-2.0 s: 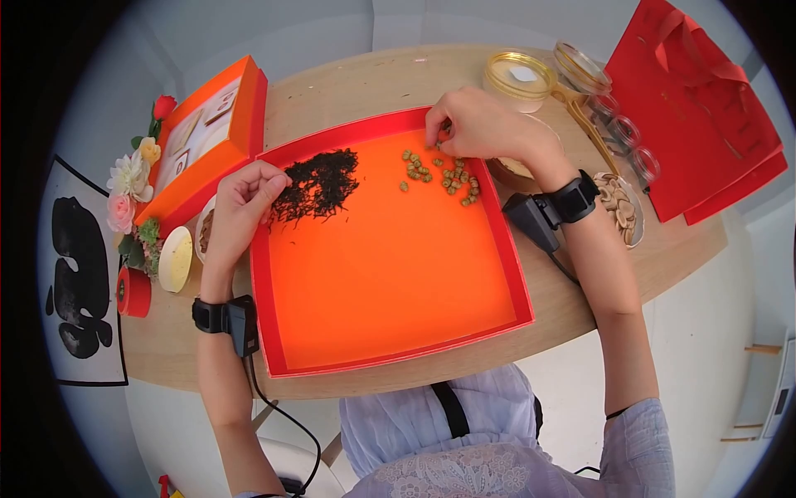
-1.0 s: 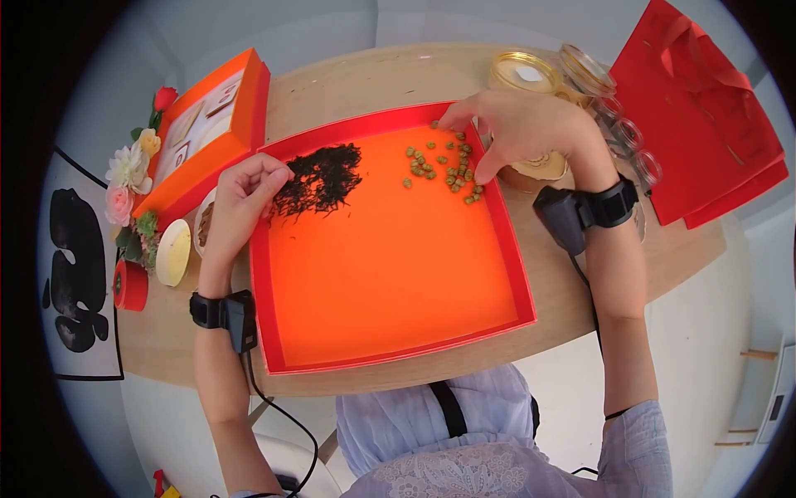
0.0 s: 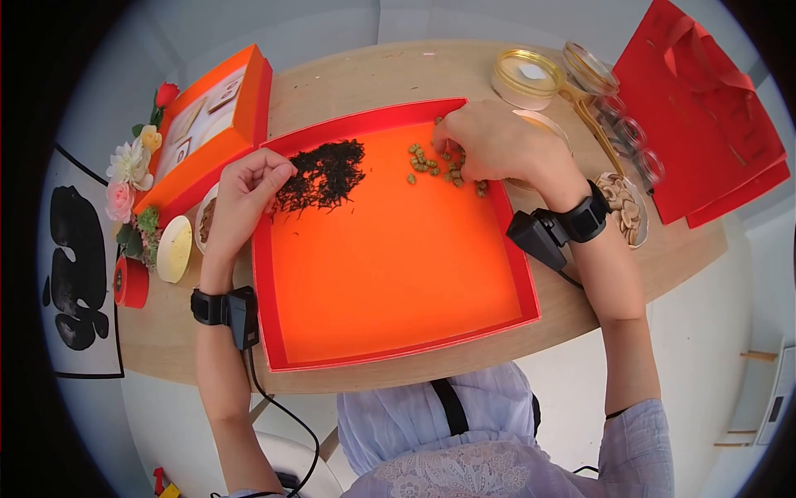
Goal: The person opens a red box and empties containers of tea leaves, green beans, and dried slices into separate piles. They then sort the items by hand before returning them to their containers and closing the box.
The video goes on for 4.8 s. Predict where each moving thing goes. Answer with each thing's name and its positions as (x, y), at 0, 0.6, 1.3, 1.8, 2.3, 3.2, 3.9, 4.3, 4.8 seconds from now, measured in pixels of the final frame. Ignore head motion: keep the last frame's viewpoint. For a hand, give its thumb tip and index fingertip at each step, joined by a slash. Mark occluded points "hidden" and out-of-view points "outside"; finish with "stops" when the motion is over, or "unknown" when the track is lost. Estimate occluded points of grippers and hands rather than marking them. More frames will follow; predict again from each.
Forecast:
green beans: (448, 162) (449, 166) (446, 166) (446, 166) (439, 172) (461, 172) (461, 172) (461, 172) (427, 179)
right hand: (472, 170)/(448, 148) (468, 153)/(456, 147) (539, 125)/(535, 117) (447, 190)/(409, 140) (448, 174)/(435, 164) (527, 135)/(521, 129) (527, 205)/(516, 197) (554, 155)/(544, 146) (437, 201)/(412, 182)

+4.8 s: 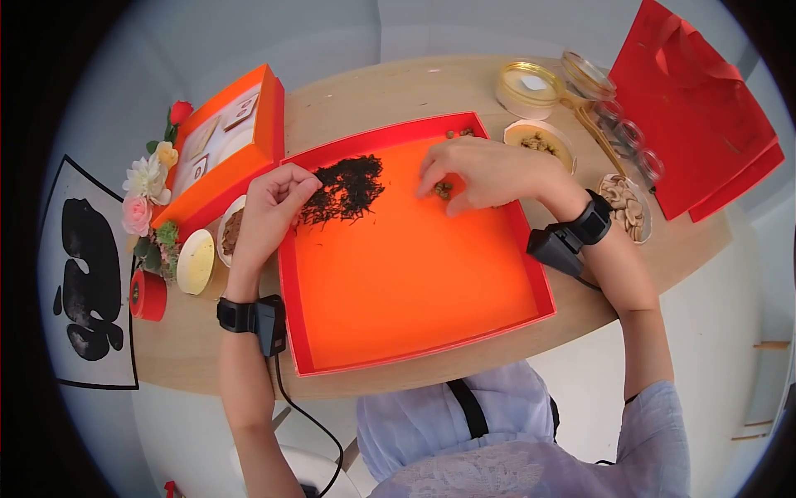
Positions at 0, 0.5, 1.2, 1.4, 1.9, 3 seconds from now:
green beans: (443, 189) (455, 188) (474, 200) (476, 201) (486, 193) (486, 193)
right hand: (454, 209)/(429, 193) (460, 201)/(454, 196) (460, 194)/(462, 192) (459, 195)/(460, 189) (543, 148)/(539, 141) (420, 191)/(415, 188)

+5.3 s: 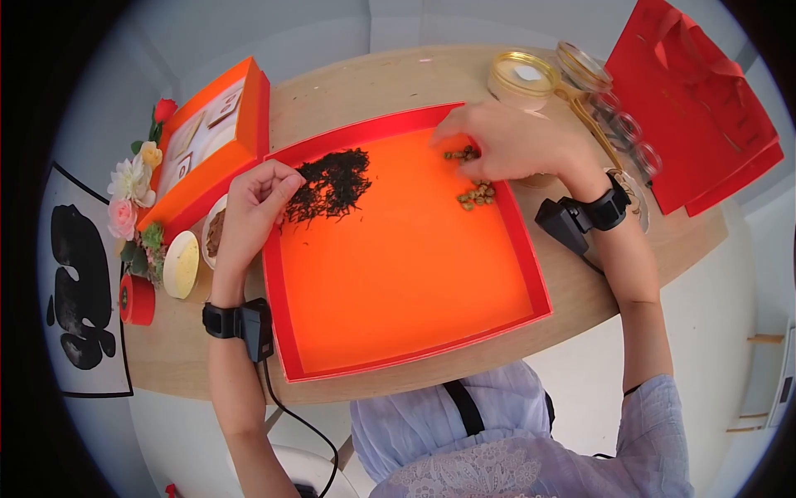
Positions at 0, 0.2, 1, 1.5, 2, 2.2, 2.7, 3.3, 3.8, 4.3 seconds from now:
right hand: (468, 171)/(448, 150) (480, 204)/(451, 165) (476, 166)/(466, 165) (471, 167)/(465, 164) (469, 165)/(467, 165) (477, 160)/(472, 162) (475, 160)/(474, 156) (474, 158)/(469, 157) (535, 112)/(532, 109) (490, 196)/(459, 145)

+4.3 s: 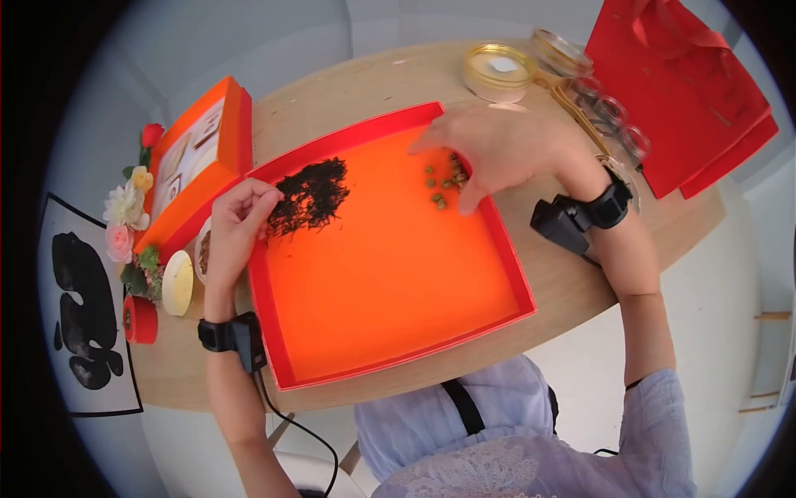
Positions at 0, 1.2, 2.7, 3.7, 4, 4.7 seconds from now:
green beans: (445, 179) (438, 185) (436, 189) (429, 178) (428, 177) (420, 179)
right hand: (467, 195)/(432, 146) (454, 167)/(447, 168) (459, 222)/(419, 170) (452, 177)/(438, 170) (454, 174)/(439, 166) (448, 178)/(444, 176)

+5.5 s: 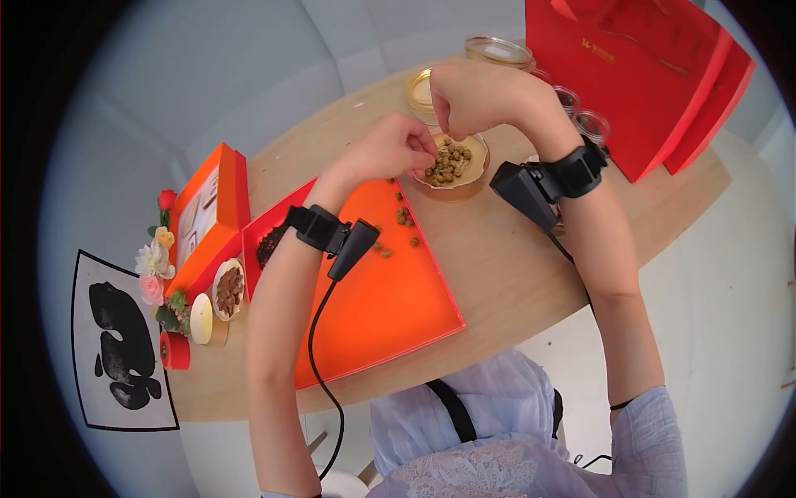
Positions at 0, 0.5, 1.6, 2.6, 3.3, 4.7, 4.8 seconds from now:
green beans: (445, 159) (395, 224) (381, 225) (435, 162) (458, 167) stops
left hand: (426, 160)/(431, 154) (347, 216)/(348, 184) (378, 232)/(377, 220) (371, 236)/(366, 235) (430, 149)/(431, 140) (397, 230)/(395, 220) (399, 230)/(396, 221)
right hand: (467, 131)/(458, 123) (394, 166)/(384, 159) (400, 219)/(391, 218) (439, 146)/(434, 135) (447, 130)/(449, 116) (393, 219)/(389, 215) (395, 219)/(391, 215)

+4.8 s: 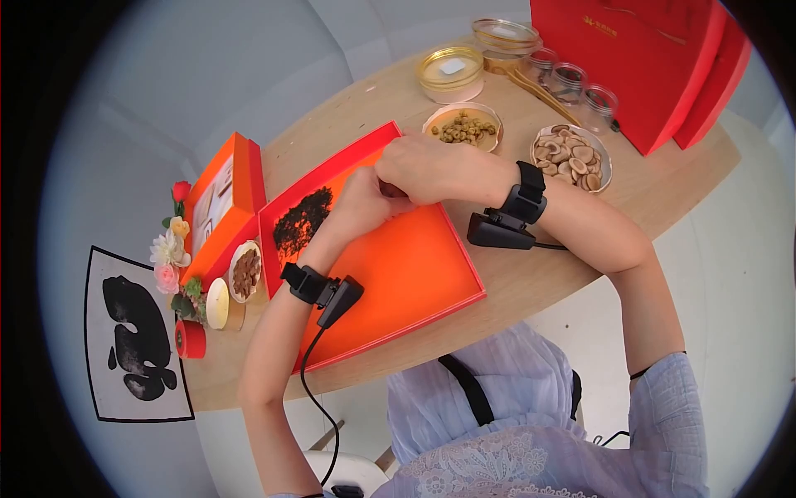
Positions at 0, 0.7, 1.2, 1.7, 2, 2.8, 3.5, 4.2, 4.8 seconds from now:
empty paper bowl: (223, 305) (223, 305) (223, 305) (223, 305) (223, 305) (223, 305) (232, 299) (245, 326) (278, 319)
left hand: (413, 201)/(410, 193) (422, 204)/(419, 189) (428, 202)/(421, 194) (447, 143)/(444, 133) (453, 124)/(449, 111) (234, 250)/(229, 250) (205, 296)/(205, 286) (229, 311)/(226, 307) (236, 286)/(242, 280)
right hand: (409, 190)/(405, 187) (430, 130)/(434, 121) (476, 120)/(467, 101) (464, 100)/(457, 76) (468, 101)/(461, 72) (428, 173)/(416, 169) (447, 167)/(424, 170) stops

